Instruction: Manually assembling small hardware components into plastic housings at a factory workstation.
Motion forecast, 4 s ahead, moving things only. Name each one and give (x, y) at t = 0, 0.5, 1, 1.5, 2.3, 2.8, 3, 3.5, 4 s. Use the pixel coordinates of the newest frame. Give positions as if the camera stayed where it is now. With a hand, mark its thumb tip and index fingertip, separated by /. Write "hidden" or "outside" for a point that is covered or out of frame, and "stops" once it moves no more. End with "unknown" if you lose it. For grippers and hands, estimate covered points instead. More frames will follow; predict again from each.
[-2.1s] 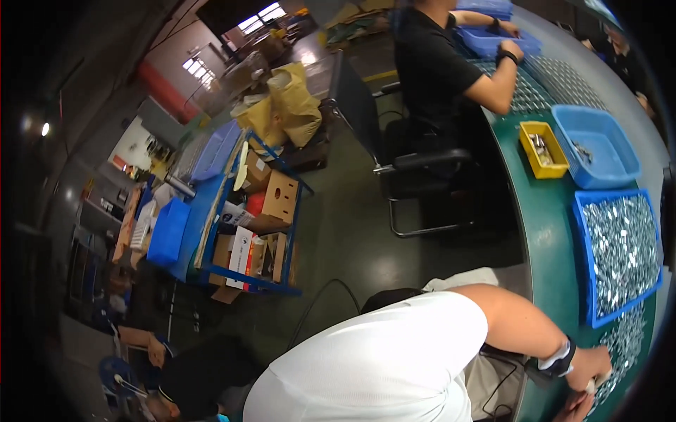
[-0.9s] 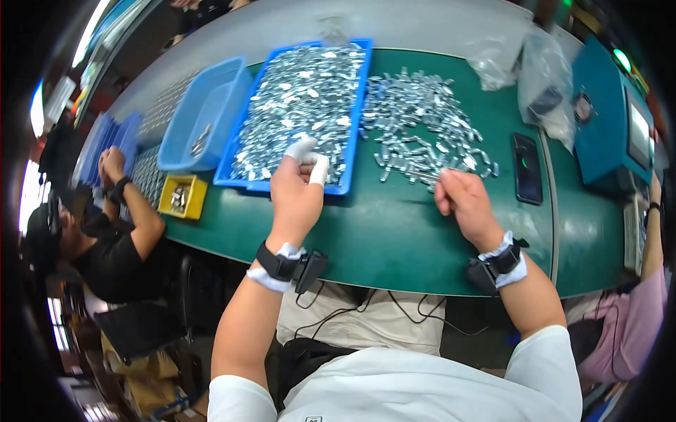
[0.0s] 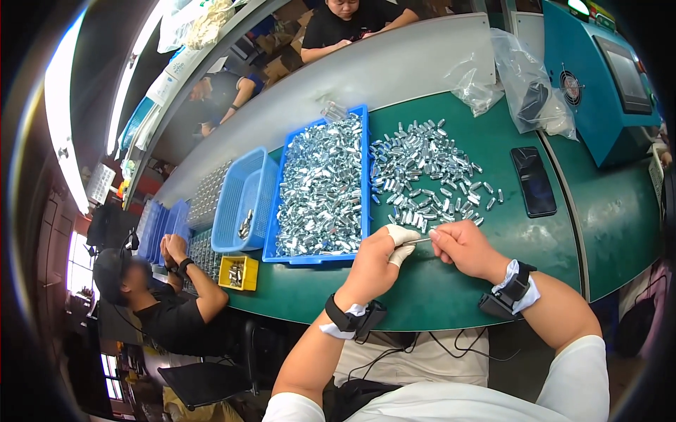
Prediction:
thin metal rod: (417, 241) (421, 236) (422, 236) (423, 236) (419, 225) (418, 228) (419, 228) (422, 234) (431, 235)
small silver metal sleeve: hidden hidden hidden hidden hidden (389, 219) (398, 227) (408, 237) hidden
left hand: (407, 247)/(416, 238) (402, 243)/(411, 233) (423, 246)/(426, 222) (409, 239)/(411, 237) (380, 222)/(375, 207) (391, 229)/(394, 216) (393, 230)/(394, 217) (408, 234)/(407, 236) (428, 240)/(422, 241)
right hand: (433, 232)/(439, 255) (434, 230)/(440, 253) (430, 240)/(437, 260) (432, 230)/(440, 254) (436, 219)/(439, 244) (435, 221)/(440, 247) (435, 220)/(440, 247) (432, 227)/(439, 252) (434, 229)/(444, 254)

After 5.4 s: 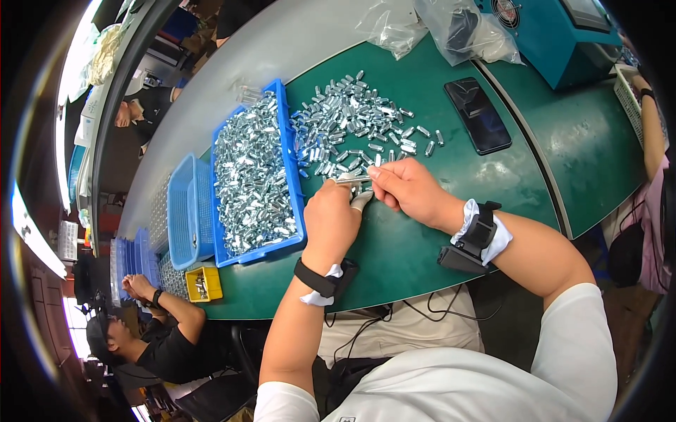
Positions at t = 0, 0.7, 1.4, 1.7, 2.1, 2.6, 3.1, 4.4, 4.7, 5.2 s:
thin metal rod: (353, 180) (358, 190) (364, 203) (369, 199) (358, 184) (350, 182) (352, 182) hidden (365, 205) (348, 184)
small silver metal sleeve: hidden (345, 198) (361, 206) (366, 201) hidden hidden hidden hidden hidden hidden
left hand: (354, 198)/(349, 189) (338, 201)/(338, 187) (357, 208)/(359, 201) (364, 205)/(363, 198) (287, 204)/(288, 201) (332, 191)/(330, 174) (333, 196)/(332, 181) (368, 202)/(365, 200) (364, 204)/(364, 202) (281, 200)/(285, 198)
right hand: (370, 169)/(383, 197) (372, 180)/(386, 206) (367, 195)/(386, 216) (370, 193)/(389, 215) (369, 177)/(383, 202) (369, 173)/(382, 199) (370, 175)/(384, 200) (373, 194)/(389, 215) (372, 194)/(388, 218) (369, 176)/(382, 201)

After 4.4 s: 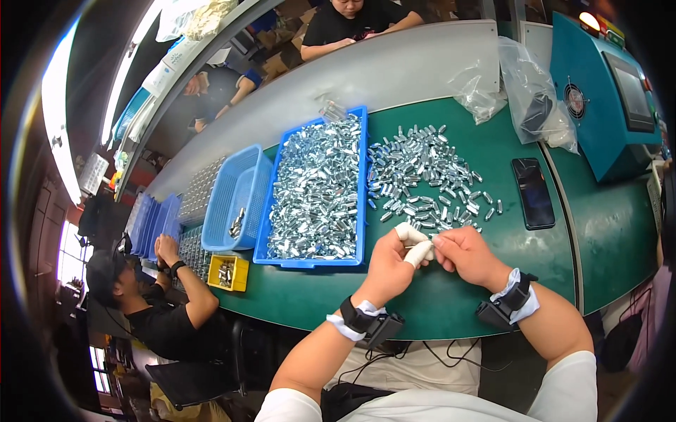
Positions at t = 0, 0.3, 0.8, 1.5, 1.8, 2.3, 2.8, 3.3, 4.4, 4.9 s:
thin metal rod: hidden (424, 249) (416, 227) (419, 228) (420, 227) (417, 235) (420, 241) (422, 246) (422, 233) (421, 236)
small silver metal sleeve: hidden hidden hidden hidden hidden (397, 232) (403, 240) (409, 248) hidden hidden
left hand: (427, 247)/(425, 245) (427, 248)/(426, 246) (349, 223)/(351, 221) (402, 232)/(403, 221) (403, 230)/(405, 216) (392, 233)/(395, 221) (415, 246)/(415, 250) (421, 241)/(417, 247) (399, 233)/(400, 221) (397, 238)/(398, 229)
right hand: (434, 241)/(441, 263) (434, 241)/(441, 266) (436, 225)/(440, 249) (437, 226)/(441, 253) (437, 225)/(440, 251) (433, 231)/(438, 256) unknown

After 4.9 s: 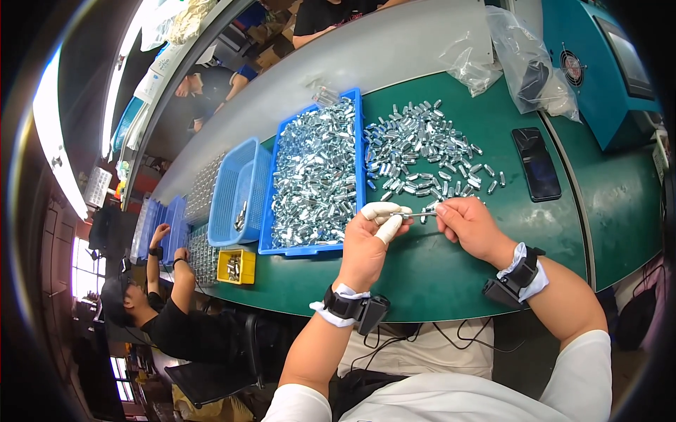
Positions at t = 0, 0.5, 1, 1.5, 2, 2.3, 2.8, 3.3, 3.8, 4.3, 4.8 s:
thin metal rod: (423, 214) (421, 217) (419, 220) (424, 199) (417, 216) (419, 219) (422, 225) (425, 230) (418, 205) (415, 215) (418, 223)
small silver metal sleeve: hidden hidden hidden hidden (396, 219) (401, 222) (411, 228) (414, 234) hidden hidden hidden
small silver metal sleeve: hidden hidden hidden hidden (421, 228) (421, 228) (421, 228) (421, 228) (421, 228) (393, 213) (405, 223)
left hand: (398, 217)/(398, 208) (427, 223)/(425, 232) (385, 221)/(388, 225) (417, 216)/(411, 203) (395, 221)/(398, 213) (414, 228)/(414, 218) (424, 229)/(416, 215) (427, 231)/(421, 225) (375, 216)/(373, 207) (386, 215)/(388, 207) (396, 222)/(397, 215)
right hand: (438, 209)/(442, 232) (434, 218)/(443, 239) (435, 209)/(446, 236) (443, 194)/(444, 221) (433, 210)/(442, 233) (429, 220)/(438, 241) (432, 218)/(443, 243) (431, 220)/(443, 245) (435, 205)/(444, 229) (433, 212)/(442, 236) (429, 219)/(439, 242)

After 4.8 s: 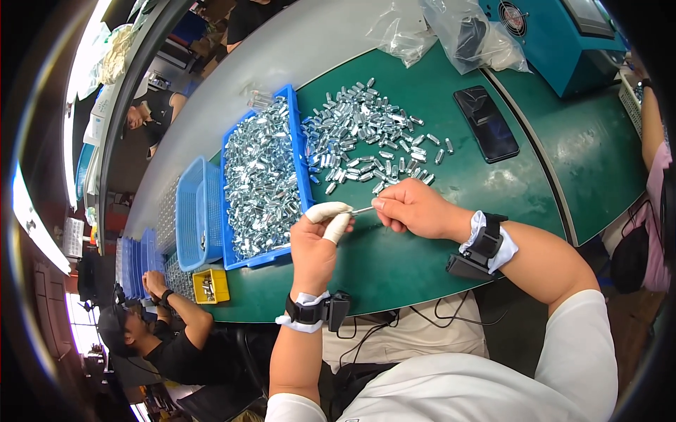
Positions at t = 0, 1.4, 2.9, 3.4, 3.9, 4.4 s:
thin metal rod: (364, 210) (368, 173) (373, 218) (368, 178) (364, 201) (367, 207)
small silver metal sleeve: hidden hidden hidden (379, 204) (341, 203) (354, 211)
left hand: (342, 214)/(342, 206) (382, 203)/(377, 188) (362, 223)/(360, 215) (370, 212)/(365, 197) (333, 205)/(333, 198) (352, 214)/(350, 208)
right hand: (375, 204)/(392, 225) (390, 167)/(397, 195) (378, 209)/(397, 230) (387, 171)/(394, 199) (380, 189)/(393, 215) (376, 200)/(391, 223)

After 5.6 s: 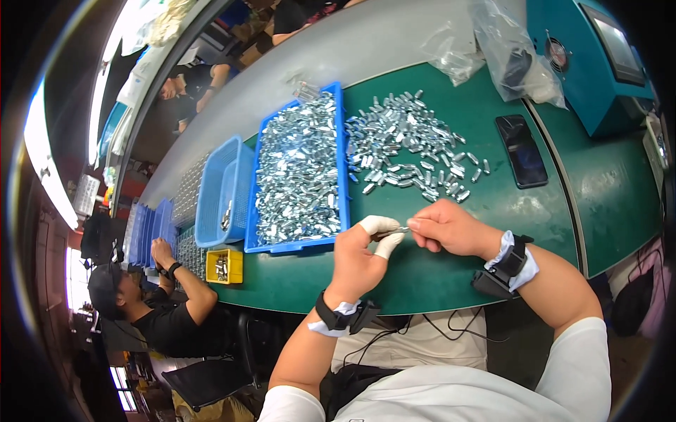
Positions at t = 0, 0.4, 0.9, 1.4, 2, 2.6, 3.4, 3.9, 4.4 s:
thin metal rod: (405, 228) (394, 218) (397, 205) (395, 209) (402, 213) (409, 218) (400, 203) (399, 207) (410, 222)
small silver metal sleeve: hidden hidden hidden hidden hidden hidden hidden (375, 209) (405, 224)
left hand: (399, 235)/(394, 226) (317, 211)/(318, 207) (363, 196)/(368, 180) (369, 213)/(366, 205) (408, 222)/(403, 227) (391, 217)/(385, 225) (382, 187)/(372, 179) (368, 211)/(372, 206) (403, 221)/(401, 211)
right hand: (409, 222)/(426, 245) (411, 211)/(425, 236) (415, 199)/(427, 226) (413, 204)/(424, 230) (413, 214)/(426, 238) (414, 204)/(430, 233) (417, 190)/(435, 219) (416, 198)/(431, 227) (411, 214)/(427, 237)

